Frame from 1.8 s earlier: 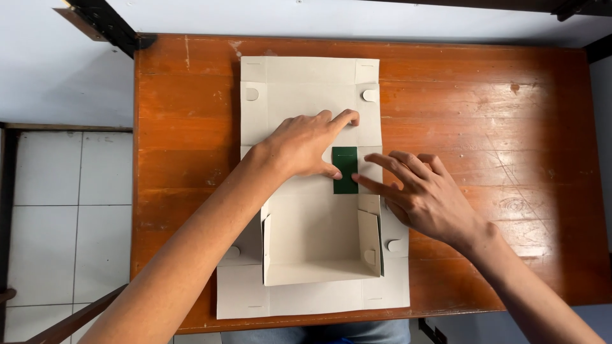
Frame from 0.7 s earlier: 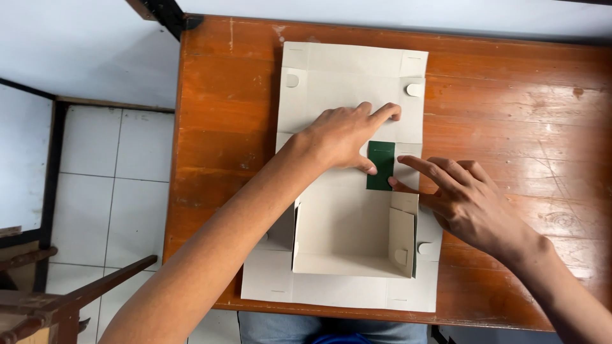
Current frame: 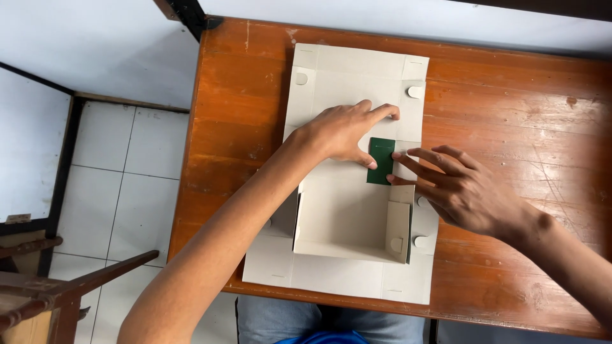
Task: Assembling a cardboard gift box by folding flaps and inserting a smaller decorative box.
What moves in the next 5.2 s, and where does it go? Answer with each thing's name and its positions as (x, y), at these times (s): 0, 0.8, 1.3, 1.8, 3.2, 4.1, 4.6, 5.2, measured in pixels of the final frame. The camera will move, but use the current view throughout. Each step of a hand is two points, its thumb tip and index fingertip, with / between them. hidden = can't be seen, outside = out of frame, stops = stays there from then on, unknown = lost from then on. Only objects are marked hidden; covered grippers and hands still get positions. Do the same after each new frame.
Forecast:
cardboard gift box with green exterior: (348, 172) (347, 170) (351, 167) (350, 166) (352, 162) (354, 158) (359, 176) (356, 172)
left hand: (372, 169)/(391, 123) (274, 176)/(277, 154) (289, 169)/(303, 148) (297, 174)/(308, 170) (293, 129)/(292, 106) (285, 127)/(276, 77) (320, 189)/(311, 123) (291, 194)/(319, 138)
right hand: (424, 189)/(396, 177) (354, 178)/(326, 164) (352, 179)/(316, 163) (347, 155)/(317, 142) (422, 137)/(426, 113) (430, 141)/(456, 91) (433, 166)/(432, 139) (432, 161)/(429, 136)

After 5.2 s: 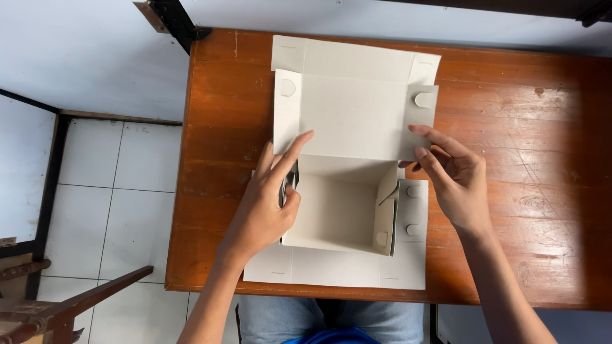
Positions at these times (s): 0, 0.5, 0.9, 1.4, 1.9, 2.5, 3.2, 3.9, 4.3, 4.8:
left hand: (288, 189)/(311, 134) (311, 180)/(314, 146) (302, 187)/(318, 165) (308, 176)/(311, 154) (395, 192)/(386, 199) (410, 192)/(397, 202) (400, 188)/(392, 195) (393, 186)/(388, 191) (390, 191)/(387, 193) (388, 190)/(387, 191)
right hand: (418, 151)/(413, 128) (411, 173)/(401, 154) (396, 197)/(418, 179) (388, 196)/(401, 190) (384, 203)/(393, 192) (387, 212)/(394, 199) (399, 194)/(401, 200) (408, 200)/(396, 210) (399, 206)/(395, 216) (400, 204)/(397, 219)

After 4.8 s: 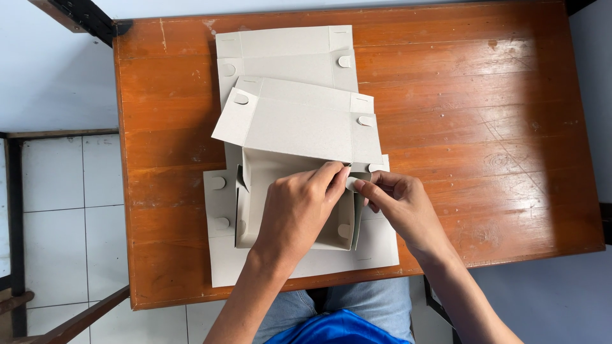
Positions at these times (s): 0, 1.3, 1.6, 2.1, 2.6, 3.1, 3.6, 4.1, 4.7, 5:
cardboard gift box with green exterior: (296, 159) (300, 164) (301, 164) (301, 165) (302, 165) (298, 170) (290, 171) (299, 173) (307, 174) (306, 175)
left hand: (341, 172)/(341, 173) (339, 197)/(343, 182) (347, 198)/(347, 186) (346, 203)/(346, 190) (348, 210)/(352, 189) (331, 237)/(342, 204) (261, 215)/(222, 179) (264, 206)/(255, 181) (261, 209)/(261, 180) (261, 208)/(263, 183)
right hand: (358, 185)/(358, 200) (352, 185)/(367, 206) (355, 184)/(370, 203) (365, 183)/(374, 217) (357, 216)/(356, 189) (352, 209)/(357, 183) (345, 191)/(356, 194) (347, 186)/(357, 197) (358, 178)/(374, 200) (362, 179)/(381, 198)

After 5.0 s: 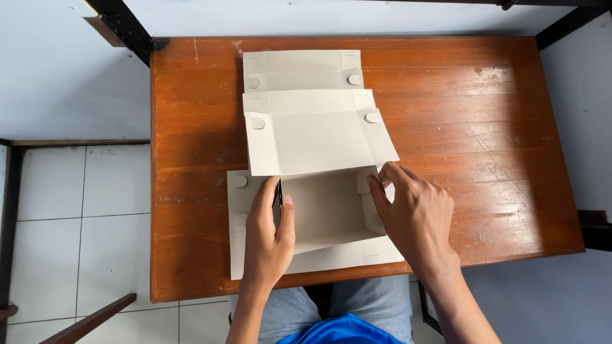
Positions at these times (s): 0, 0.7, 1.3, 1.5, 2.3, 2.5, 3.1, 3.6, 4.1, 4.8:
cardboard gift box with green exterior: (324, 171) (324, 172) (324, 172) (325, 170) (322, 168) (324, 168) (317, 170) (307, 170) stops
left hand: (285, 199)/(285, 178) (284, 203)/(281, 176) (282, 200)/(280, 179) (287, 198)/(275, 171) (270, 188)/(271, 184) (263, 187)/(269, 196) (259, 186)/(263, 203) (261, 186)/(260, 204) stops
right hand: (372, 177)/(389, 193) (367, 177)/(388, 197) (372, 180)/(389, 202) (370, 179)/(389, 197) (301, 206)/(276, 178) (304, 206)/(278, 176) (288, 193)/(292, 191) (283, 192)/(285, 194) stops

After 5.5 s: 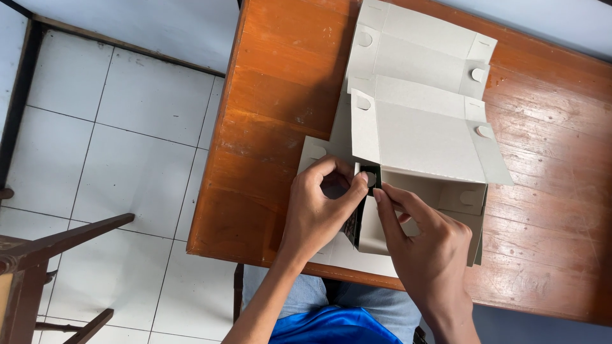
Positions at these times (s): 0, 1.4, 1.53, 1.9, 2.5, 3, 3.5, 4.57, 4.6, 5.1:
cardboard gift box with green exterior: (427, 174) (440, 175) (442, 178) (444, 187) (451, 184) (452, 181) (447, 176) (442, 185) stops
left hand: (365, 175)/(352, 193) (391, 174)/(355, 184) (386, 175)/(357, 184) (389, 176)/(366, 198) (385, 188)/(374, 184) (387, 186)/(372, 175) (386, 183)/(371, 177) (394, 183)/(369, 178) (391, 182)/(368, 178) (393, 186)/(372, 174)
right hand: (379, 197)/(382, 192) (383, 206)/(382, 184) (398, 212)/(395, 187) (437, 185)/(436, 152) (431, 176)/(429, 158) (428, 168)/(400, 170) (409, 164)/(403, 172) (406, 176)/(401, 163) stops

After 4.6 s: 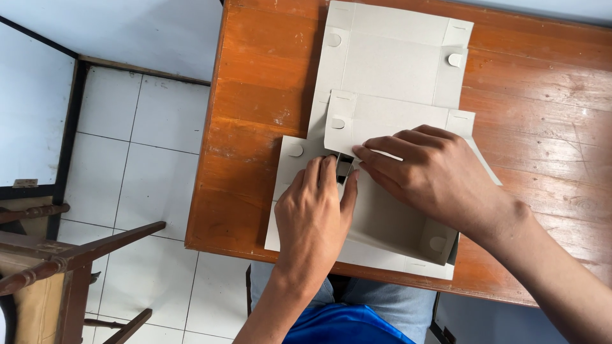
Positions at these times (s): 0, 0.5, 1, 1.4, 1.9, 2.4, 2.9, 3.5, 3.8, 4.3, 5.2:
cardboard gift box with green exterior: (404, 170) (406, 169) (402, 171) (412, 171) (394, 166) (396, 165) (396, 166) (399, 166) (398, 166) (393, 178) (389, 175)
left hand: (356, 171)/(334, 168) (357, 174)/(338, 164) (357, 174)/(335, 174) (357, 182)/(341, 174) (324, 159)/(322, 156) (343, 156)/(349, 160) (341, 158)/(346, 161) (311, 173)/(321, 157) (336, 181)/(352, 158) (353, 199)/(361, 191) (356, 201)/(360, 196)
right hand: (368, 163)/(361, 151) (367, 162)/(362, 149) (381, 158)/(381, 152) (369, 172)/(365, 183) (344, 179)/(348, 180) (342, 185)/(345, 185) (340, 184)/(345, 186) (346, 185)/(349, 185) (358, 187)/(356, 186) (367, 202)/(363, 203) (362, 206)/(358, 207)

